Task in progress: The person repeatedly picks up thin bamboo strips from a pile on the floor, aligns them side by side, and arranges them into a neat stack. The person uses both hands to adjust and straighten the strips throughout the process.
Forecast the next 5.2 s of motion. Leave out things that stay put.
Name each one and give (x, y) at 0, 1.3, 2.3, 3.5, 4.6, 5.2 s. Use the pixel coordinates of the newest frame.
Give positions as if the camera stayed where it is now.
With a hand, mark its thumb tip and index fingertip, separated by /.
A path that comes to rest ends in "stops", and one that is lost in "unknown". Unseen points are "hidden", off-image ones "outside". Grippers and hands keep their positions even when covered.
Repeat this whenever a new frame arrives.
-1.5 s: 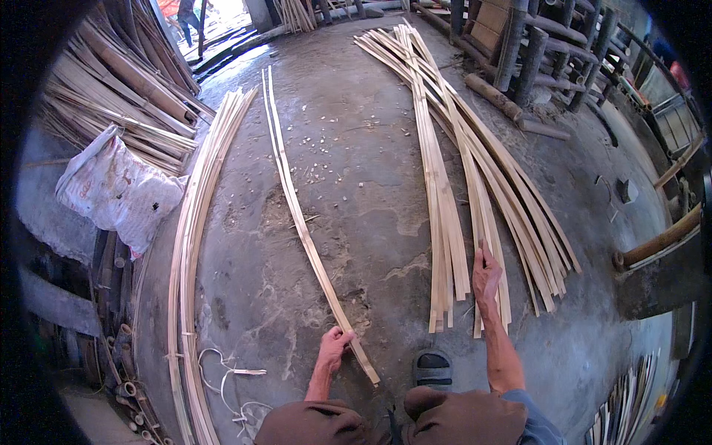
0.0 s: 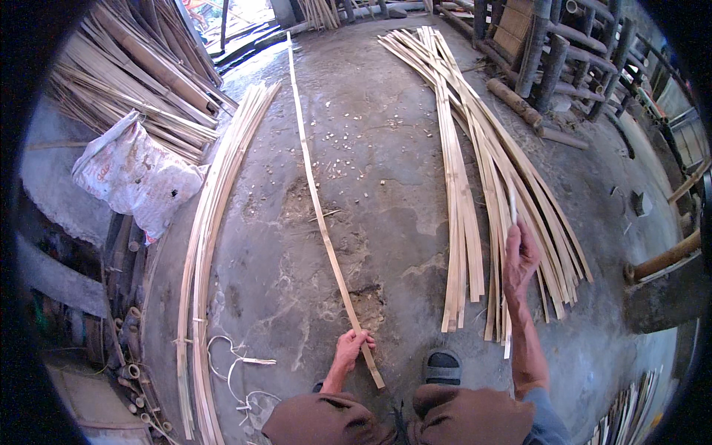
thin bamboo strip: (319, 217) (318, 206) (343, 191) (429, 147) (449, 190) (448, 185)
thin bamboo strip: (511, 195) (539, 151) (559, 172) hidden hidden hidden
left hand: (366, 331)/(369, 334) (360, 331)/(362, 334) (378, 327)/(384, 329) (422, 322)/(424, 317) (428, 308)/(429, 311) (433, 310)/(433, 316)
right hand: (511, 229)/(512, 216) (567, 211)/(567, 212) (573, 218)/(576, 209) (441, 234)/(450, 214) (568, 243)/(570, 241) (564, 243)/(568, 238)

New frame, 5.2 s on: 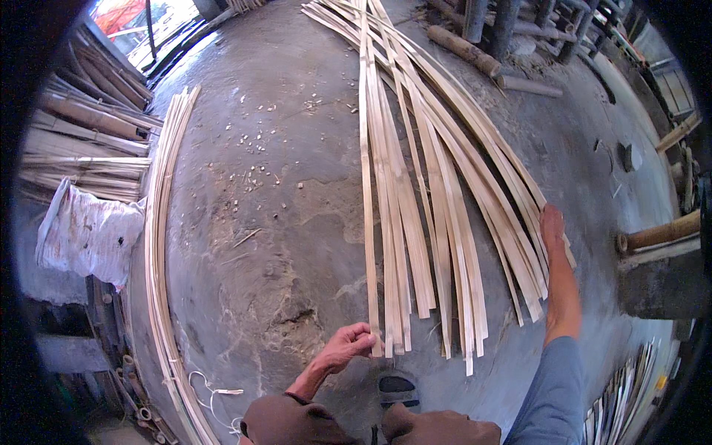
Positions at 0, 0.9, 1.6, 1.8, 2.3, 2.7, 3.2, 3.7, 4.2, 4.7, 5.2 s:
thin bamboo strip: (367, 184) (376, 192) (378, 197) (378, 196) (369, 202) (372, 188) hidden hidden hidden hidden hidden
thick bundle of bamboo strips: (158, 239) (158, 239) (158, 239) (158, 239) (158, 239) (158, 239) (158, 239) (158, 239) (222, 281) (221, 282) (215, 240)
bamboo binding tie: (175, 359) (175, 359) (175, 359) (175, 359) (175, 359) (175, 359) (175, 359) (175, 359) (232, 342) (246, 375) (218, 334)
left hand: (373, 336)/(377, 338) (396, 319)/(399, 306) (386, 325)/(389, 311) (392, 322)/(396, 308) (400, 316)/(401, 312) (347, 345)/(351, 340) (214, 395)/(201, 390) (215, 410)/(191, 401) (279, 431)/(259, 428) outside/(266, 442) (265, 442)/(240, 415)
right hand: (542, 213)/(546, 206) (546, 214)/(548, 206) (548, 217)/(550, 213) (563, 216)/(566, 202) (543, 220)/(539, 207) (540, 223)/(546, 211) (495, 174)/(496, 158) (352, 189)/(342, 186) (206, 326)/(217, 327) (189, 378)/(198, 377) (154, 338)/(162, 336)

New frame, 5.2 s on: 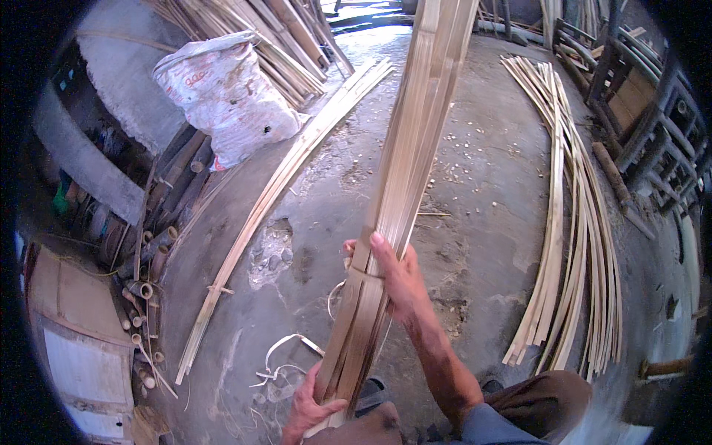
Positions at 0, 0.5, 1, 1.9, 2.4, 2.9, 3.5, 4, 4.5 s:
thick bundle of bamboo strips: (398, 195) (412, 242) (402, 252) (387, 257) (389, 250) (387, 256) (383, 250) (391, 251) (395, 250)
bamboo binding tie: (366, 275) (402, 264) (398, 267) (388, 276) (385, 270) (387, 277) (386, 275) (391, 271) (335, 293)
left hand: (350, 405)/(319, 365) (369, 392)/(378, 379) (350, 379)/(384, 383) (367, 394)/(365, 380) stops
right hand: (375, 235)/(360, 239) (414, 241)/(402, 248) (403, 271)/(383, 282) (385, 271)/(400, 262) (383, 275)/(390, 268) (409, 286)/(411, 290) (415, 266)/(423, 264) (413, 245)/(416, 242) (266, 342)/(247, 307)

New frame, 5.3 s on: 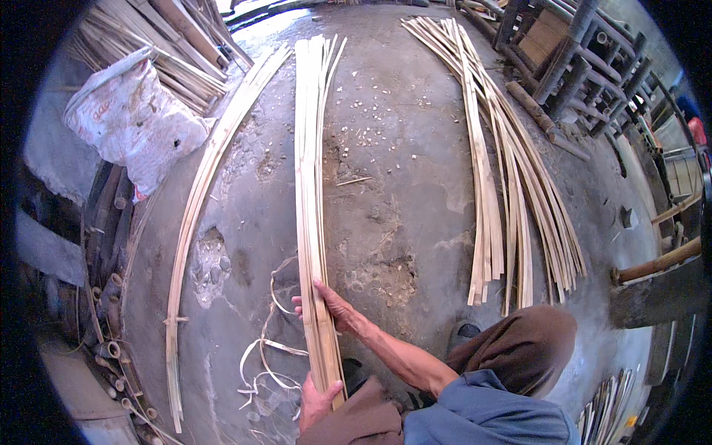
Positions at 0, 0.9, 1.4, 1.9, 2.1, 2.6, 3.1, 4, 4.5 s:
thick bundle of bamboo strips: (309, 206) (289, 195) (343, 197) (350, 202) (381, 190) (405, 189) (414, 191) (434, 165) (434, 170)
bamboo binding tie: (276, 284) (276, 284) (276, 284) (276, 284) (276, 284) (276, 284) (276, 284) (276, 284) (241, 383)
loose bamboo ties: (261, 362) (261, 362) (261, 362) (261, 362) (261, 362) (261, 362) (261, 362) (261, 362) (257, 414)
left hand: (339, 383)/(324, 369) (342, 380)/(311, 356) (314, 318)/(362, 314) (341, 294)/(372, 289) (383, 261)/(414, 255) (412, 261)/(433, 266) (435, 236)/(440, 242) (425, 238)/(406, 217) (259, 402)/(245, 397)
right hand: (316, 279)/(300, 290) (286, 243)/(291, 223) (336, 184)/(337, 187) (371, 203)/(377, 199) (436, 248)/(439, 258) (430, 309)/(439, 290) (442, 327)/(450, 310) (441, 284)/(442, 283) (447, 291)/(450, 289)

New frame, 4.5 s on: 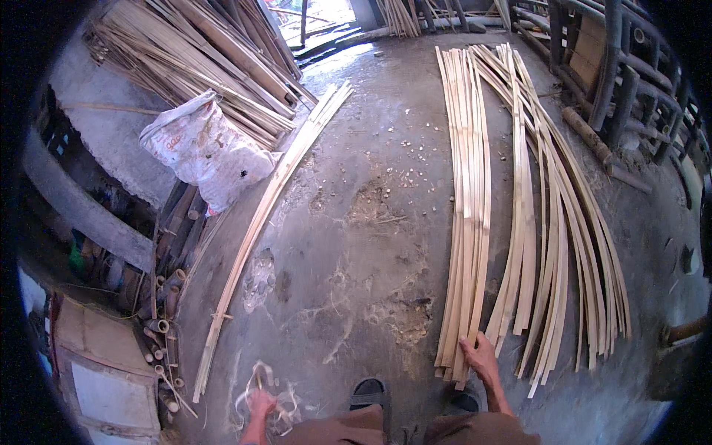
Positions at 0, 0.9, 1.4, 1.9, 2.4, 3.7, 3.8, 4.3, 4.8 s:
loose bamboo ties: (265, 406) (241, 405) stops
thin bamboo strip: hidden (486, 232) (454, 207) (399, 234) (397, 230) (400, 229) (403, 229) (406, 233) (409, 236)
thin bamboo strip: hidden hidden hidden hidden (464, 221) (488, 205) stops
thin bamboo strip: hidden hidden hidden hidden hidden (453, 211) (448, 210) (419, 226) (415, 236)
left hand: (275, 399)/(265, 392) (372, 370)/(378, 355) (429, 346)/(439, 339) (388, 335)/(399, 341) (383, 326)/(393, 336) (394, 328)/(402, 333) (395, 329)/(403, 335) (399, 333)/(406, 337) (401, 342)/(407, 348)
right hand: (463, 339)/(470, 337) (473, 341)/(482, 332) (444, 348)/(450, 335) (450, 331)/(465, 311) (472, 333)/(479, 311) (438, 342)/(451, 323) (437, 341)/(449, 323) (414, 341)/(427, 325) (407, 352)/(418, 333)

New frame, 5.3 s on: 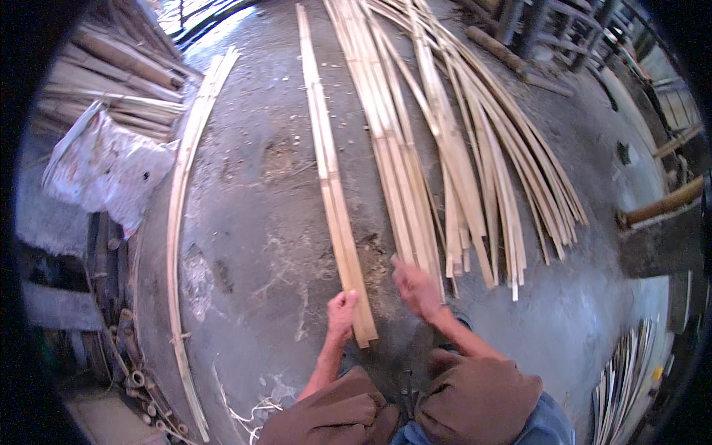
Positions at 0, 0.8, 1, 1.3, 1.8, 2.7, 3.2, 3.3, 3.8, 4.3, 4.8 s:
thin bamboo strip: hidden (409, 137) (371, 151) (349, 173) (346, 170) (345, 173) (345, 173) (345, 173) (345, 173) hidden hidden
thin bamboo strip: hidden hidden hidden hidden hidden (410, 157) (365, 158) (358, 160) (355, 164) (343, 163) (341, 168)
left hand: (355, 293)/(359, 296) (351, 282)/(338, 268) (368, 280)/(355, 256) (370, 282)/(359, 259) (368, 278)/(359, 257) (381, 284)/(370, 260) (378, 282)/(368, 258) (377, 282)/(368, 259) (372, 281)/(361, 259) (352, 274)/(336, 260) (342, 264)/(334, 254)
right hand: (397, 277)/(394, 271) (443, 271)/(449, 254) (406, 277)/(410, 258) (378, 289)/(382, 268) (375, 282)/(376, 259) (426, 249)/(437, 234) (392, 275)/(401, 255) (386, 278)/(395, 257) (383, 284)/(392, 262) (377, 282)/(384, 260) (370, 294)/(376, 271)

